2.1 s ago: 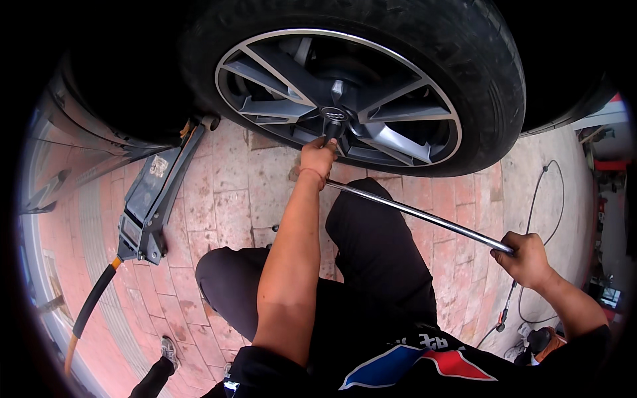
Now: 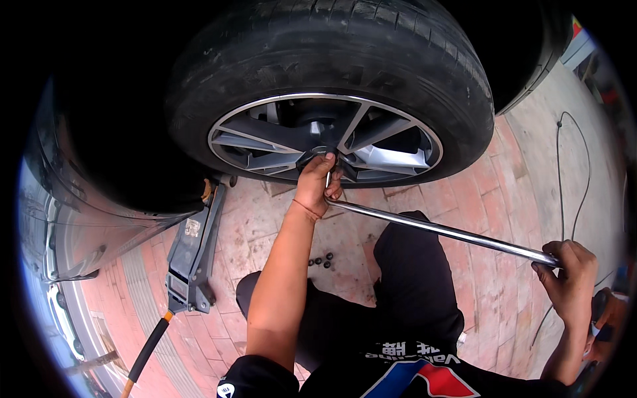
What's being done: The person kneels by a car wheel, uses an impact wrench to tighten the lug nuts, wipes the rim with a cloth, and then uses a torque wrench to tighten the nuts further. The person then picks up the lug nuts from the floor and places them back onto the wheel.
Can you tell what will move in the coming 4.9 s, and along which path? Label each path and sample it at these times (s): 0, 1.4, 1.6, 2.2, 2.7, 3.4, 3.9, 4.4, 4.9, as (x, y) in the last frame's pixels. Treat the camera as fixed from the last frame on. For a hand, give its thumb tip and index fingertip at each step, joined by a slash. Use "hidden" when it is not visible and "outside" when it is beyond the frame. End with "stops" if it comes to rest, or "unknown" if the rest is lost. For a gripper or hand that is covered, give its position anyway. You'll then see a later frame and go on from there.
long chrome L-shaped lug wrench: (428, 227) (460, 177) (472, 185) (449, 205) (427, 204) (451, 205) (459, 206) (410, 231) (404, 213)
left hand: (331, 154)/(335, 164) (325, 139)/(338, 142) (334, 143)/(346, 149) (320, 155)/(333, 160) (325, 157)/(332, 161) (343, 150)/(354, 159) (320, 172)/(326, 165) (301, 184)/(309, 190) (303, 169)/(310, 173)
right hand: (540, 267)/(551, 255) (308, 163)/(326, 134) (310, 178)/(322, 159) (540, 211)/(552, 208) (550, 231)/(562, 228) (561, 239)/(568, 234) (560, 252)/(567, 250) (519, 241)/(533, 234) (505, 228)/(519, 220)

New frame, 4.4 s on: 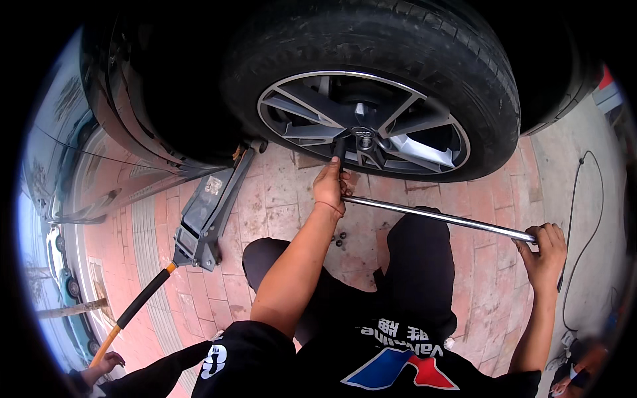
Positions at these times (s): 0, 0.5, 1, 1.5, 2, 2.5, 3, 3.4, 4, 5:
long chrome L-shaped lug wrench: (428, 214) (425, 198) (414, 201) (408, 198) (403, 197) (427, 191) (432, 189) (427, 187) (418, 198) (402, 200)
left hand: (336, 159)/(341, 166) (339, 147)/(343, 152) (342, 144)/(344, 150) (334, 141)/(337, 147) (335, 141)/(336, 146) (336, 139)/(339, 138) (340, 137)/(343, 137) (331, 131)/(335, 132) (330, 140)/(337, 143) (343, 142)/(347, 148)
right hand: (521, 241)/(533, 235) (510, 227)/(522, 221) (485, 235)/(494, 230) (466, 225)/(477, 214) (439, 183)/(458, 176) (438, 159)/(449, 159) (442, 154)/(449, 155) (447, 164)/(461, 163) (471, 226)/(477, 222) (473, 227)/(480, 229)

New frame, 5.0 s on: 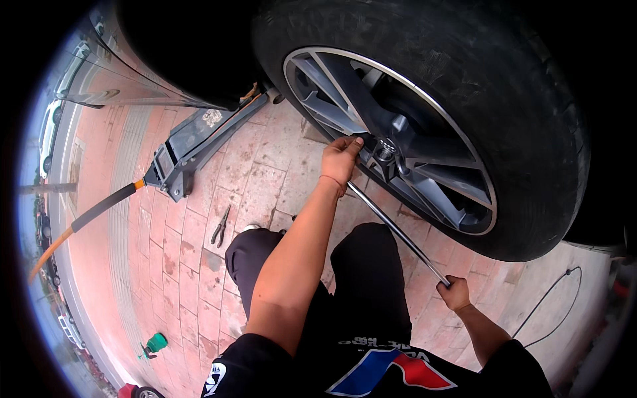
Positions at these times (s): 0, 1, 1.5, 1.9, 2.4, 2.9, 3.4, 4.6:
long chrome L-shaped lug wrench: (391, 226) (439, 265) (424, 252) (415, 252) (422, 262) (426, 239) (420, 242) (427, 259)
left hand: (364, 138)/(364, 144) (400, 167)/(400, 172) (404, 168)/(399, 171) (398, 168)/(392, 171) (380, 170)/(379, 173) (371, 134)/(375, 140) (363, 133)/(367, 140) (365, 144)/(368, 152)
right hand: (443, 285)/(448, 289) (493, 342)/(502, 346) (463, 305)/(468, 310) (457, 303)/(462, 307) (479, 323)/(485, 325) (494, 321)/(505, 326) (492, 332)/(500, 327) (516, 368)/(526, 369)

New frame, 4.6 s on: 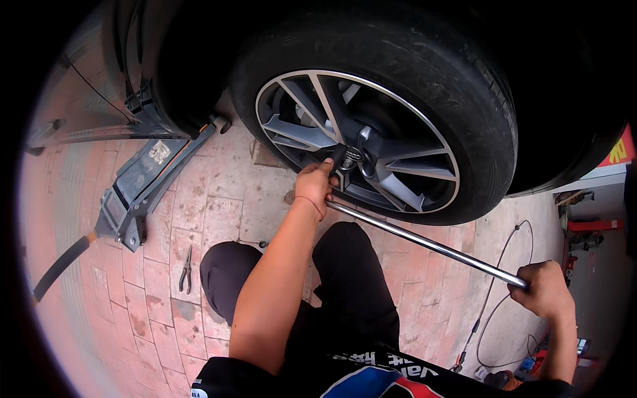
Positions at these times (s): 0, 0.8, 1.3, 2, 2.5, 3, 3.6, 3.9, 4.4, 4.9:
long chrome L-shaped lug wrench: (416, 238) (437, 246) (424, 243) (429, 255) (406, 253) (413, 249) (402, 247) (408, 244) (400, 258) (379, 261)
left hand: (333, 157)/(334, 164) (357, 157)/(356, 163) (364, 160)/(364, 169) (350, 174)/(349, 180) (335, 183)/(334, 186) (332, 177)/(332, 180) (340, 178)/(339, 182) (345, 180)/(346, 183) (322, 192)/(321, 194) (269, 193)/(264, 188)
right hand: (517, 292)/(525, 289) (516, 303)/(529, 299) (500, 294)/(508, 296) (507, 300)/(516, 297) (479, 287)/(486, 286) (489, 294)/(498, 287) (474, 290)/(485, 293) (483, 286)/(495, 288) (480, 294)/(494, 293) (464, 294)/(475, 294)

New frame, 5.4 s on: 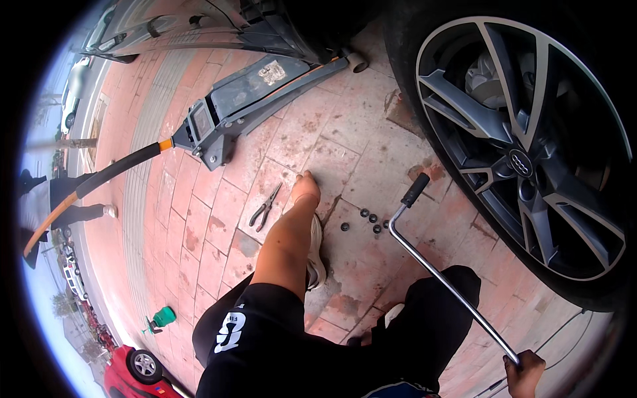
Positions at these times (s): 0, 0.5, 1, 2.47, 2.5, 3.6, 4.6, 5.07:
long chrome L-shaped lug wrench: (442, 279) (342, 232) (301, 214) (322, 229) (334, 226) (521, 270) (481, 245) (484, 246)
small metal wheel-lock socket: hidden (114, 225) (81, 268) (39, 266) (39, 266) hidden hidden hidden
left hand: (308, 183)/(303, 176) (117, 218)/(122, 209) (77, 270)/(77, 266) (58, 254)/(61, 250) (58, 243)/(62, 239) (481, 147)/(475, 147) (478, 147)/(468, 142) (475, 147)/(467, 142)
right hand: (507, 358)/(515, 363) (456, 284)/(473, 287) (406, 217)/(433, 216) (437, 255)/(461, 253) (447, 267)/(471, 265) (546, 355)/(553, 362) (499, 309)/(501, 314) (503, 311)/(505, 314)

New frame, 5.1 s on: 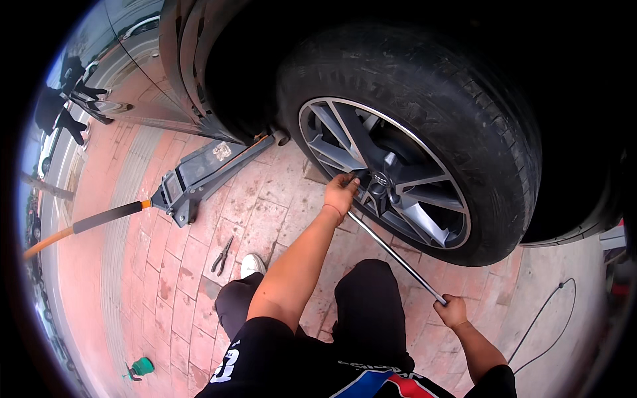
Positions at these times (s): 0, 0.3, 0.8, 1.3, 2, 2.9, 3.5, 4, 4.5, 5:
long chrome L-shaped lug wrench: (390, 251) (397, 273) (401, 260) (404, 256) (399, 267) (417, 261) (416, 263) (417, 274) (435, 279) (434, 276)
left hand: (358, 180)/(356, 179) (349, 196)/(347, 195) (358, 173)/(357, 174) (336, 156)/(337, 161) (338, 159)/(342, 158) (364, 169)/(362, 174) (368, 178)/(368, 181) (361, 194)/(362, 200) (386, 188)/(386, 193) (388, 189)/(387, 192)
right hand: (438, 304)/(443, 307) (461, 322)/(468, 322) (455, 323)/(464, 325) (477, 329)/(485, 320) (445, 332)/(449, 326) (499, 343)/(511, 336) (489, 339)/(499, 343) (514, 351)/(528, 347) (509, 361)/(518, 362) (499, 349)/(510, 352)

